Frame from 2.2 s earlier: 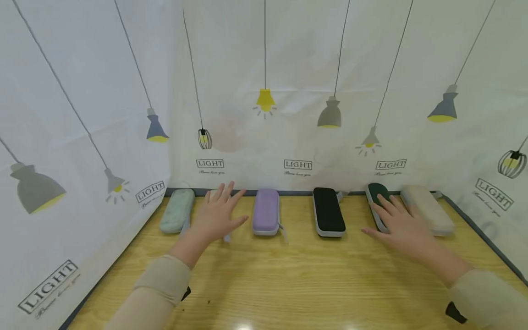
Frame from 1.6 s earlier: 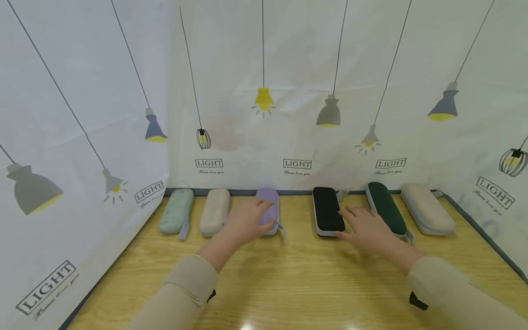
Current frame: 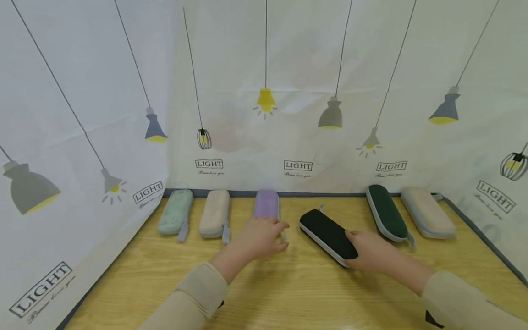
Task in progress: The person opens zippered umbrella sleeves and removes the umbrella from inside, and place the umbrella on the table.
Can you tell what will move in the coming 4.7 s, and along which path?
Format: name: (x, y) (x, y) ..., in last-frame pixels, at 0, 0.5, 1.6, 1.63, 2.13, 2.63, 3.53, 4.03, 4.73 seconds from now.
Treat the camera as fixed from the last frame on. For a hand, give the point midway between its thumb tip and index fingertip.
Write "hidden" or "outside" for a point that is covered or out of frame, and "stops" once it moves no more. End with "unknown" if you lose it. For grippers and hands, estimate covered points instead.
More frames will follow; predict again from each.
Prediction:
black zippered umbrella case: (329, 237) (332, 254) (307, 274) (307, 274) (303, 275) (302, 275) (314, 274) stops
left hand: (288, 231) (287, 238) (283, 260) (283, 260) (277, 246) unknown
right hand: (341, 243) (348, 254) (325, 273) (325, 273) (322, 273) (318, 272) (325, 272) (326, 278) (321, 289)

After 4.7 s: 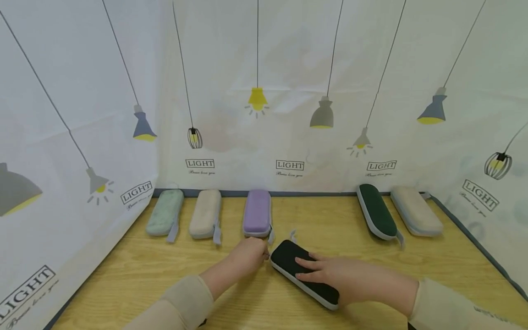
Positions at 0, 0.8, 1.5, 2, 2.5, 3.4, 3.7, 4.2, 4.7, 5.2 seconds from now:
black zippered umbrella case: (306, 273) (306, 275) (312, 268) (311, 263) (312, 264) (309, 258) (312, 252) (308, 252) (306, 255) (313, 250)
left hand: (265, 254) (266, 256) (269, 256) (277, 259) (278, 251) (287, 266) (283, 271) (275, 263) (269, 256) (273, 255)
right hand: (312, 288) (302, 271) (309, 264) (307, 259) (318, 270) (299, 261) (297, 252) (316, 240) (315, 242) (320, 246)

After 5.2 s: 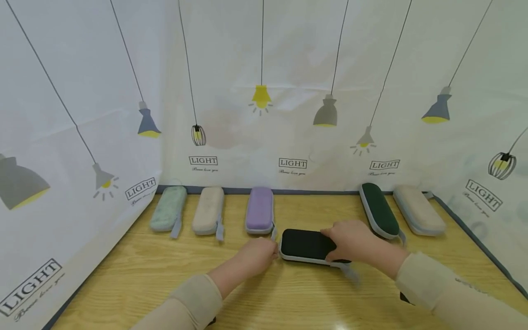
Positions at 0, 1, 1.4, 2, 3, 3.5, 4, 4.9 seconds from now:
left hand: (275, 252) (302, 256) (303, 259) (301, 245) (299, 239) (295, 231) (303, 221) (297, 252)
right hand: (322, 243) (318, 246) (315, 242) (315, 232) (320, 233) (322, 238) (311, 236) (320, 247)

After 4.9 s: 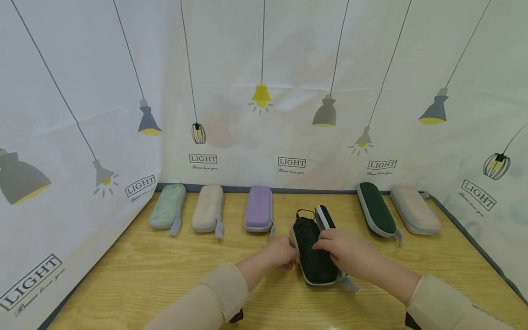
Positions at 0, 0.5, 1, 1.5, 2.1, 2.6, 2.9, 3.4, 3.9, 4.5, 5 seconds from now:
black zippered umbrella case: (320, 249) (323, 249) (326, 248) (328, 247) (313, 242) (306, 239) (308, 239) (309, 238) (302, 218) (300, 207) (299, 207)
black folded umbrella: (313, 249) (313, 250) (313, 249) (316, 247) (338, 222) (349, 240) (347, 242) (348, 241) (337, 222) (332, 207) (331, 207)
left hand: (295, 250) (296, 258) (298, 257) (300, 251) (291, 234) (284, 228) (285, 226) (287, 232) (282, 218) (280, 205) (279, 205)
right hand: (318, 245) (310, 239) (306, 239) (312, 234) (336, 212) (345, 228) (340, 234) (344, 250) (333, 231) (328, 215) (329, 214)

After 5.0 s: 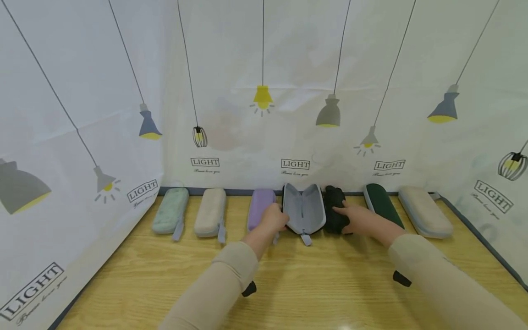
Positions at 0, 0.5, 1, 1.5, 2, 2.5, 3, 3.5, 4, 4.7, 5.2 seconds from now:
dark green zippered umbrella case: (384, 211) (384, 212) (384, 212) (389, 225) (401, 247) (388, 262) (350, 267) (311, 268) (298, 271) (298, 273) (299, 276)
left hand: (283, 208) (282, 204) (297, 204) (310, 226) (315, 238) (310, 248) (312, 251) (284, 255) (272, 256) stops
right hand: (334, 217) (358, 201) (378, 217) (385, 230) (400, 243) (390, 256) (357, 263) (319, 264) (314, 262) (326, 252) (330, 260)

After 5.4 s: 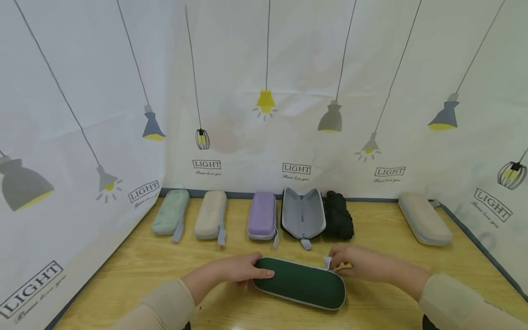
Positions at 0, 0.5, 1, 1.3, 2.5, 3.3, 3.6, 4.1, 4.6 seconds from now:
dark green zippered umbrella case: (299, 283) (298, 276) (300, 273) (293, 267) (295, 268) (306, 280) (306, 283) (300, 287) (302, 291)
left hand: (269, 264) (270, 256) (277, 261) (271, 258) (276, 271) (296, 287) (301, 292) (296, 277) (286, 275)
right hand: (330, 269) (330, 263) (331, 258) (336, 264) (333, 264) (334, 271) (327, 284) (332, 301) (344, 285)

